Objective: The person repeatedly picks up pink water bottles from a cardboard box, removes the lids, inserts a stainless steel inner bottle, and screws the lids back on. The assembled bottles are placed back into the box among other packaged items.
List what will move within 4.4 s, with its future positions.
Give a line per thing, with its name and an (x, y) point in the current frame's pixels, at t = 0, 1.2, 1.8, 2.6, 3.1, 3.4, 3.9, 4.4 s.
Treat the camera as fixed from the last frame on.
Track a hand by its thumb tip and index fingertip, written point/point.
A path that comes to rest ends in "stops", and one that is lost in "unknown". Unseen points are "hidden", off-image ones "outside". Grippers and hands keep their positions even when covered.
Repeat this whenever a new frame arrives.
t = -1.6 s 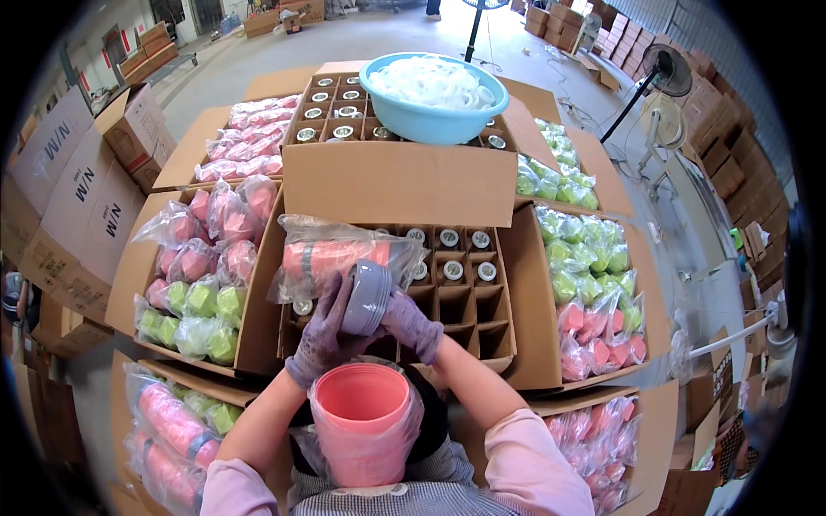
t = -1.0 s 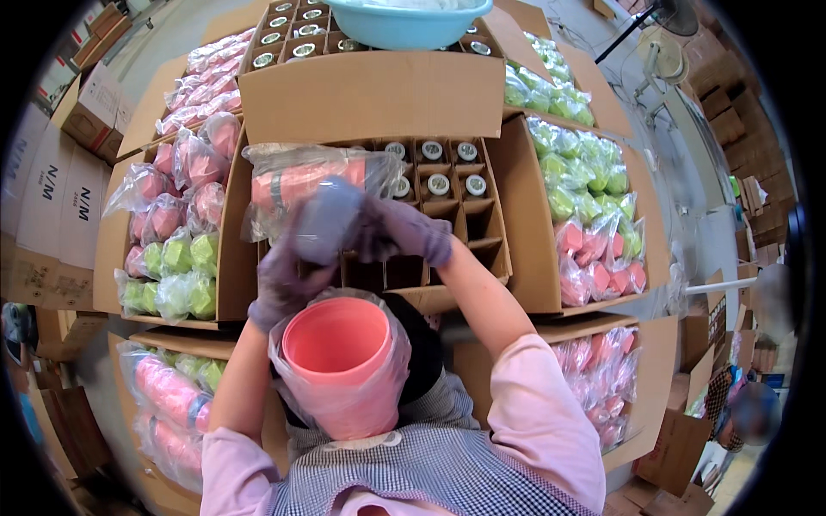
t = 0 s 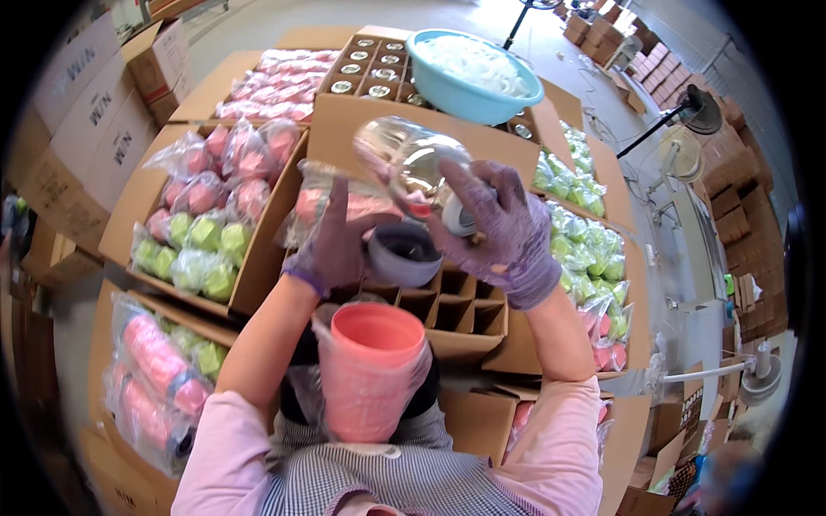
pink bottle shell in plastic bag: (370, 372) (370, 372) (370, 372) (364, 400) stops
gray screw-on lid: (403, 253) (307, 247) (345, 282) (384, 333) (380, 334) (382, 336) (380, 331) (373, 334)
shiny steel inner bottle: (416, 168) (366, 342) stops
left hand: (343, 183)/(402, 208) (294, 269)/(286, 224) (303, 279)/(338, 252) (387, 358)/(401, 323) (387, 353)/(397, 319) (381, 349)/(388, 316) (385, 369)/(382, 311) (365, 355)/(368, 315)
right hand: (439, 218)/(446, 166) (372, 346)/(358, 315) (427, 290)/(406, 299) (380, 314)/(360, 285) (403, 277)/(355, 286) (393, 284)/(353, 287) (390, 280)/(350, 276) (397, 264)/(351, 279)

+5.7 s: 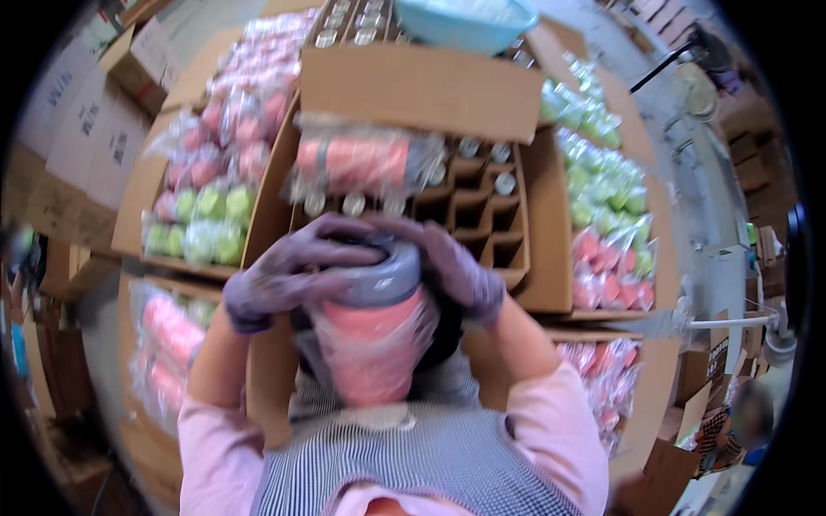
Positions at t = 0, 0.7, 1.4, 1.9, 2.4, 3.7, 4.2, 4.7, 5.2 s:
pink bottle shell in plastic bag: (372, 343) (377, 331) (374, 341) (372, 342) (377, 349) (375, 343) (371, 344) (380, 332) (400, 379)
gray screw-on lid: (373, 270) (366, 218) (378, 260) (374, 263) (383, 274) (373, 261) (362, 265) (381, 259) (439, 357)
left hand: (345, 276)/(361, 245) (326, 250)/(333, 226) (349, 284)/(366, 231) (348, 290)/(364, 243) (358, 297)/(375, 250) (332, 264)/(354, 239) (320, 264)/(334, 243) (364, 252)/(366, 221) (387, 376)/(384, 324)
right hand: (419, 226)/(382, 218) (417, 204)/(403, 207) (426, 220)/(384, 216) (420, 217)/(374, 220) (425, 255)/(390, 233) (410, 187)/(376, 203) (415, 238)/(389, 222) (364, 262)/(334, 226) (445, 375)/(401, 345)

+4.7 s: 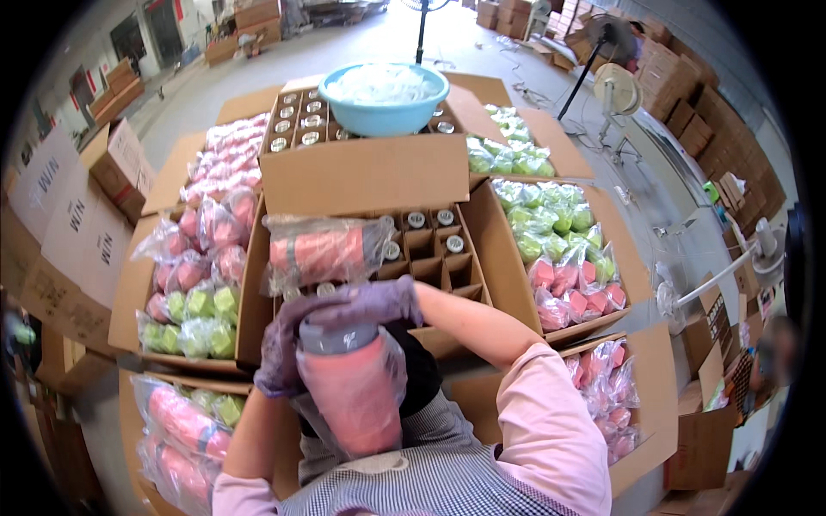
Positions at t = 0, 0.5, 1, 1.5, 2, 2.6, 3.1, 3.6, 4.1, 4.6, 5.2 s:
pink bottle shell in plastic bag: (355, 393) (384, 429) (386, 414) (360, 442) (369, 435) (370, 427) (356, 433) (371, 431) (372, 433) (349, 456) (353, 426)
gray screw-on lid: (338, 332) (401, 393) (391, 372) (354, 414) (363, 395) (359, 379) (341, 394) (352, 386) (351, 399) (351, 441) (339, 385)
left hand: (324, 330)/(321, 305) (369, 426)/(356, 385) (382, 424)/(353, 383) (345, 443)/(336, 395) (354, 439)/(341, 388) (361, 429)/(333, 385) (317, 408)/(325, 383) (362, 420)/(341, 387) (357, 425)/(338, 385) (309, 425)/(353, 398) (334, 447)/(313, 387)
right hand: (321, 332)/(294, 311) (412, 408)/(366, 390) (375, 399)/(349, 364) (383, 448)/(316, 405) (370, 405)/(330, 375) (350, 399)/(322, 355) (343, 424)/(300, 378) (330, 404)/(320, 365) (344, 412)/(311, 375) (376, 439)/(346, 423) (368, 391)/(337, 365)

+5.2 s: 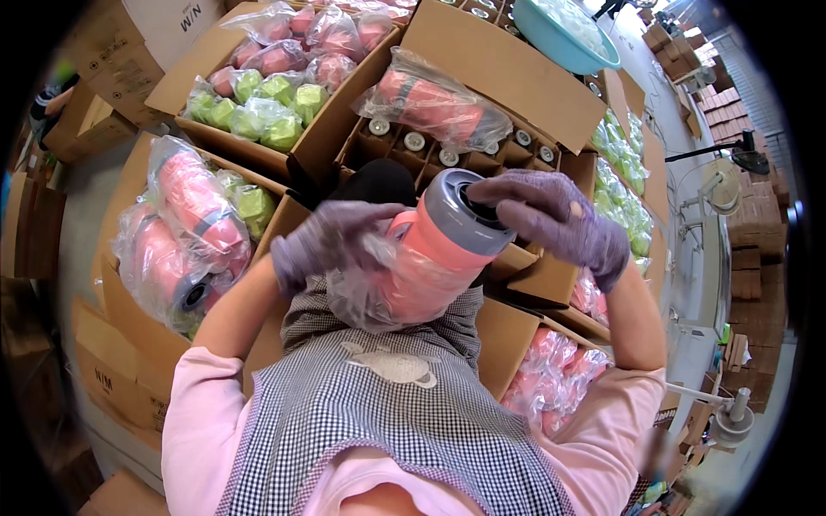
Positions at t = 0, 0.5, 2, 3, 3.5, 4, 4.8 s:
pink bottle shell in plastic bag: (419, 268) (421, 264) (291, 76) (313, 77) (301, 77) stops
pink bottle shell in plastic bag: (280, 59) (280, 59) (280, 59) (319, 63) (309, 67) (291, 72) (279, 84)
left hand: (390, 280)/(406, 207) (338, 158)/(356, 184) (321, 88)/(313, 80) (300, 81)/(298, 68) (293, 78)/(291, 75) (300, 46)/(294, 44) (273, 58)/(266, 53)
right hand: (502, 233)/(479, 193) (492, 246)/(492, 213) (288, 73)/(293, 55) (309, 82)/(312, 69) (296, 83)/(298, 70) (300, 81)/(304, 69) (292, 84)/(296, 70)

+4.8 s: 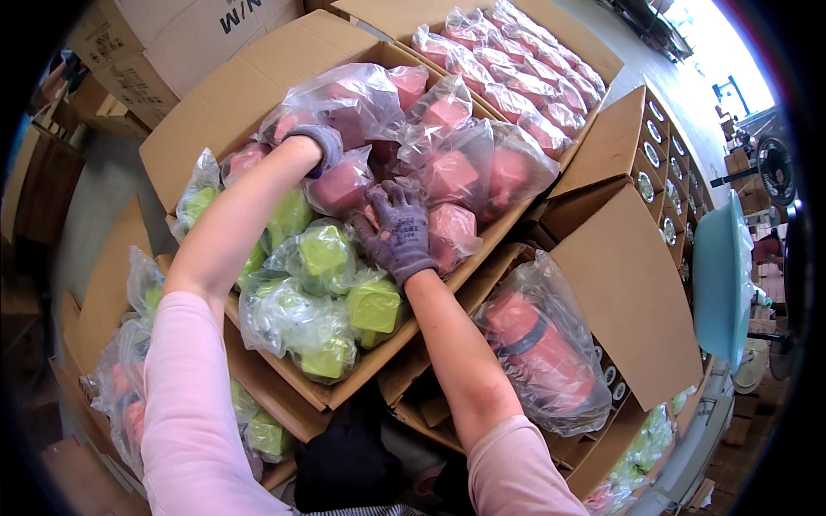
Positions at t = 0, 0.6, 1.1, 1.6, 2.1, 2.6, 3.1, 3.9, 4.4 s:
pink bottle shell in plastic bag: (376, 217) (376, 212) (381, 223) (389, 237) stops
pink bottle shell in plastic bag: (339, 181) (325, 186) (294, 287) outside outside outside outside outside outside
gray screw-on lid: hidden hidden (451, 207) outside outside outside outside outside outside
left hand: (341, 132)/(332, 116) (326, 146)/(335, 129) (222, 309)/(225, 292) outside/(453, 507) outside outside outside outside/(568, 515) outside/(617, 510)
right hand: (358, 218)/(369, 193) (360, 218)/(371, 191) (473, 221)/(427, 196) outside outside outside outside outside outside/(615, 493)

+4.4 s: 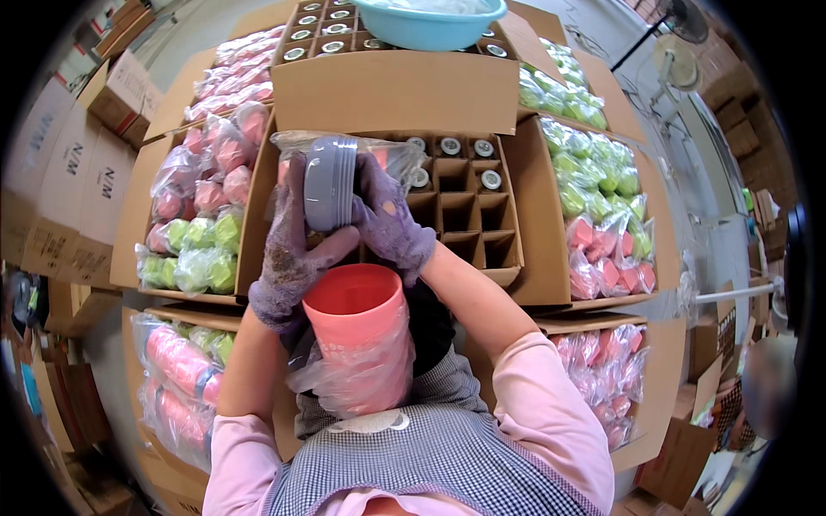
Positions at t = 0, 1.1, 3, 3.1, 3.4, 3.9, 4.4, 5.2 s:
pink bottle shell in plastic bag: (359, 338) (359, 338) (359, 338) (359, 338) (365, 360) (366, 358) (366, 357) (374, 357)
gray screw-on lid: (332, 182) (357, 200) (349, 278) (350, 278) (357, 283) (348, 282) (345, 282) (360, 287)
shiny steel inner bottle: (490, 181) (478, 121) hidden hidden hidden hidden hidden hidden
left hand: (343, 223)/(301, 154) (328, 175)/(352, 175) (346, 292)/(354, 254) (348, 293)/(354, 254) (371, 305)/(375, 269) (323, 286)/(337, 251) (328, 307)/(331, 270) (323, 281)/(331, 232)
right hand: (333, 203)/(334, 156) (493, 136)/(480, 94) (398, 197)/(365, 221) (395, 197)/(360, 221) (367, 230)/(328, 244) (375, 208)/(334, 239) (351, 240)/(327, 240) (386, 240)/(361, 225)

